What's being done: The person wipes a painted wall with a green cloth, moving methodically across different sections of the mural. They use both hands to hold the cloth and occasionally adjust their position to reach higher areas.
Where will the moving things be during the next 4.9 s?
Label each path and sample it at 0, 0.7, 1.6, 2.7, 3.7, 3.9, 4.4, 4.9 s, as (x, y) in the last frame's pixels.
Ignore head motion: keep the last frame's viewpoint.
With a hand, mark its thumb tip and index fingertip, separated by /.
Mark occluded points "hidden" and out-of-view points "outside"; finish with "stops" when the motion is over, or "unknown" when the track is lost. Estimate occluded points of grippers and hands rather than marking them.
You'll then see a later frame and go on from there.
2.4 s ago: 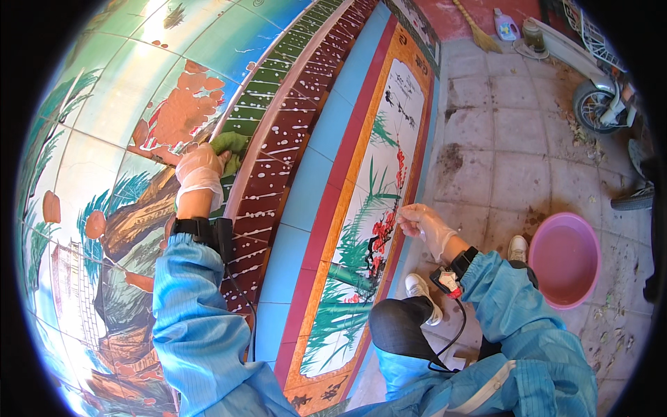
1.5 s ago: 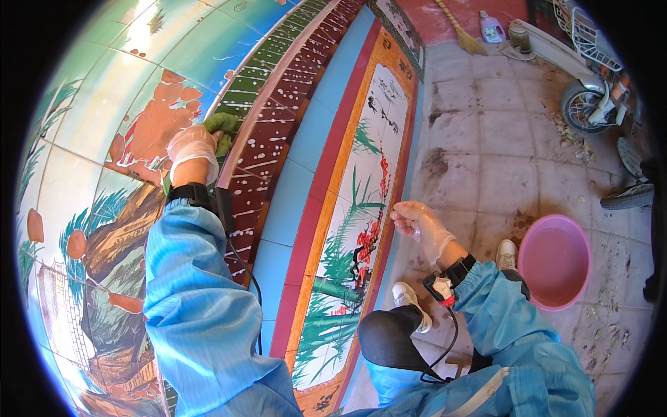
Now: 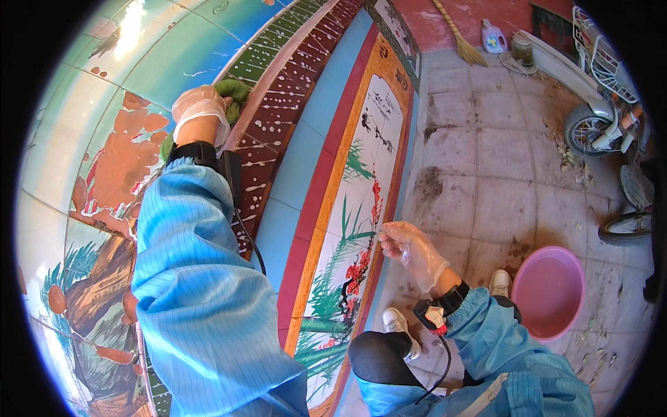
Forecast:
green cloth: (231, 95) (248, 72) (245, 74) (191, 175) (161, 332) (162, 357) (166, 394) outside
left hand: (229, 99)/(209, 102) (245, 72)/(226, 77) (243, 80)/(224, 72) (189, 194)/(172, 161) (167, 346)/(136, 317) (169, 366)/(136, 341) (175, 402)/(146, 387) outside
right hand: (391, 229)/(387, 230) (389, 218)/(385, 219) (401, 218)/(394, 219) (406, 243)/(403, 239) (408, 247)/(405, 243) (412, 241)/(409, 237) (414, 240)/(409, 236) (426, 228)/(421, 223)

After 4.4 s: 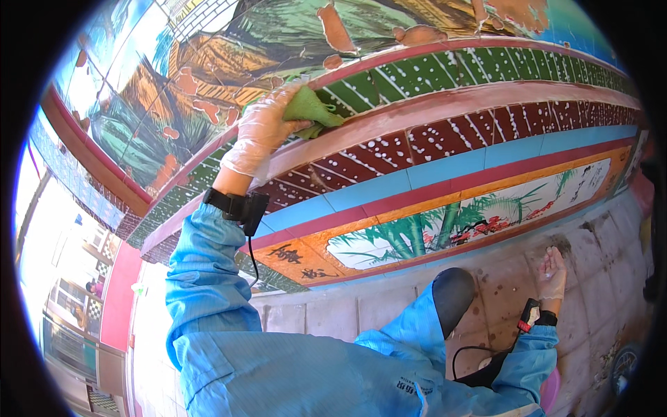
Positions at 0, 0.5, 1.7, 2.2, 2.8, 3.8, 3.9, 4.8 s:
green cloth: (308, 108) (245, 143) (190, 181) (174, 177) (169, 174) (148, 194) stops
left hand: (304, 123)/(298, 83) (242, 157)/(235, 120) (187, 189)/(171, 173) (188, 165)/(181, 170) (169, 175)/(169, 177) (152, 195)/(153, 203) (152, 196)/(152, 204) (151, 191)/(155, 195)
right hand: (557, 253)/(554, 248) (558, 258)/(556, 254) (555, 263)/(552, 260) (537, 256)/(535, 255) (551, 269)/(548, 266) (573, 290)/(569, 286) (574, 294)/(570, 291) (571, 288)/(567, 283)

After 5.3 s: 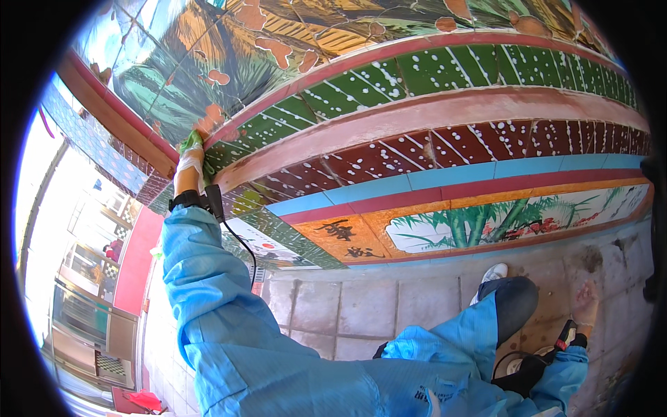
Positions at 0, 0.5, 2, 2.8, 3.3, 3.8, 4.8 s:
green cloth: (192, 142) (217, 126) (291, 93) (319, 83) (365, 65) (404, 53) (451, 49)
left hand: (193, 134)/(196, 140) (229, 112)/(216, 130) (296, 109)/(287, 79) (320, 97)/(308, 68) (368, 81)/(356, 48) (405, 70)/(394, 36) (448, 61)/(438, 27)
right hand: (592, 285)/(590, 279) (590, 284)/(587, 278) (584, 290)/(581, 282) (583, 288)/(579, 280) (583, 284)/(581, 279) (581, 280)/(580, 278) (580, 278)/(579, 275)

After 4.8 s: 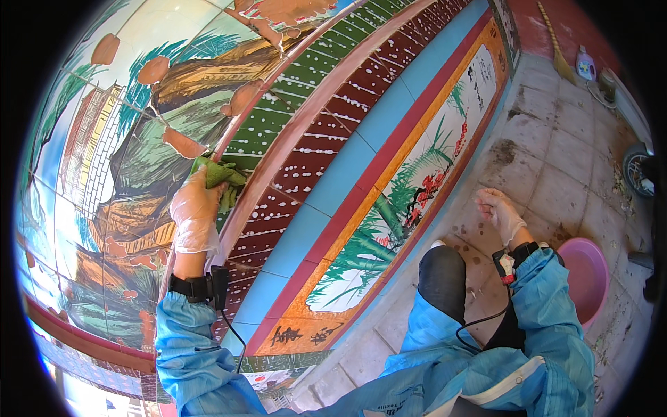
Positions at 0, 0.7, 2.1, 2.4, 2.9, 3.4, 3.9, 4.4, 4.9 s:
green cloth: (219, 175) (231, 154) (252, 127) (261, 116) (287, 88) (312, 48) (314, 59) (337, 41) (362, 21)
left hand: (223, 186)/(203, 168) (236, 164)/(218, 146) (254, 137)/(237, 126) (262, 126)/(248, 113) (284, 94)/(266, 87) (315, 50)/(296, 26) (310, 67)/(293, 42) (333, 47)/(316, 32) (359, 24)/(344, 14)
right hand: (482, 193)/(481, 191) (483, 193)/(481, 192) (478, 193)/(477, 194) (477, 193)/(475, 193) (475, 178)/(472, 180) (466, 161)/(464, 165) (473, 151)/(472, 156) (469, 147)/(468, 151) (473, 147)/(471, 150)

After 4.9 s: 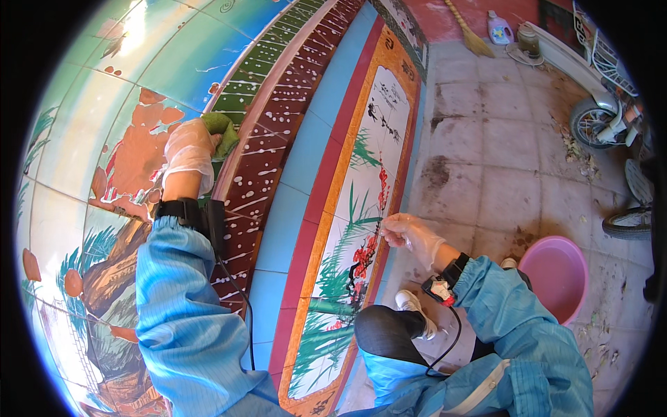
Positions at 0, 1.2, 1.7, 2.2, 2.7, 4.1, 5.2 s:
green cloth: (220, 130) (249, 79) (253, 68) (236, 95) (205, 159) (392, 255) (416, 297)
left hand: (217, 138)/(200, 131) (244, 83)/(232, 77) (250, 73)/(237, 68) (231, 103)/(219, 87) (202, 173)/(189, 152) (390, 278)/(364, 234) (249, 315)/(214, 312)
right hand: (387, 223)/(387, 225) (391, 212)/(389, 215) (395, 203)/(394, 207) (389, 216)/(387, 217) (391, 235)/(389, 234) (403, 238)/(399, 234) (434, 285)/(411, 281)

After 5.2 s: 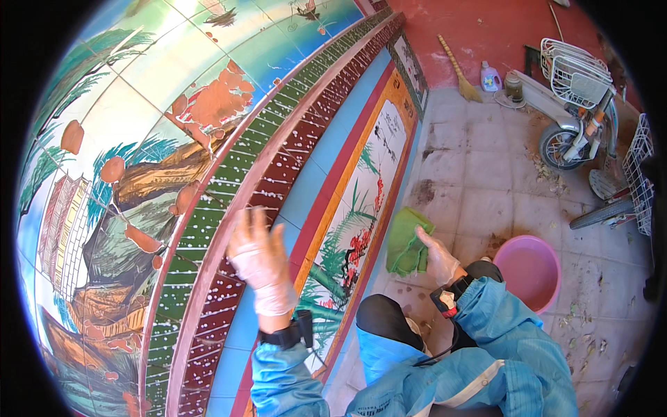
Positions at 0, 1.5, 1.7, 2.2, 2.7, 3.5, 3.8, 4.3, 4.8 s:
green cloth: (407, 242) (408, 244) (407, 245) (426, 265) (440, 151) outside outside (162, 1) (91, 73)
left hand: (278, 228)/(257, 208) (225, 255)/(203, 233) (233, 266)/(212, 241) (238, 289)/(219, 258) (263, 294)/(245, 276) (273, 264)/(257, 259) (266, 267)/(256, 254) (255, 270)/(253, 261) (250, 263)/(248, 257)
right hand: (421, 227)/(403, 232) (415, 237)/(405, 241) (414, 238)/(405, 244) (431, 257)/(425, 263) (452, 137)/(441, 146) outside outside (143, 14)/(156, 7) (96, 86)/(75, 79)

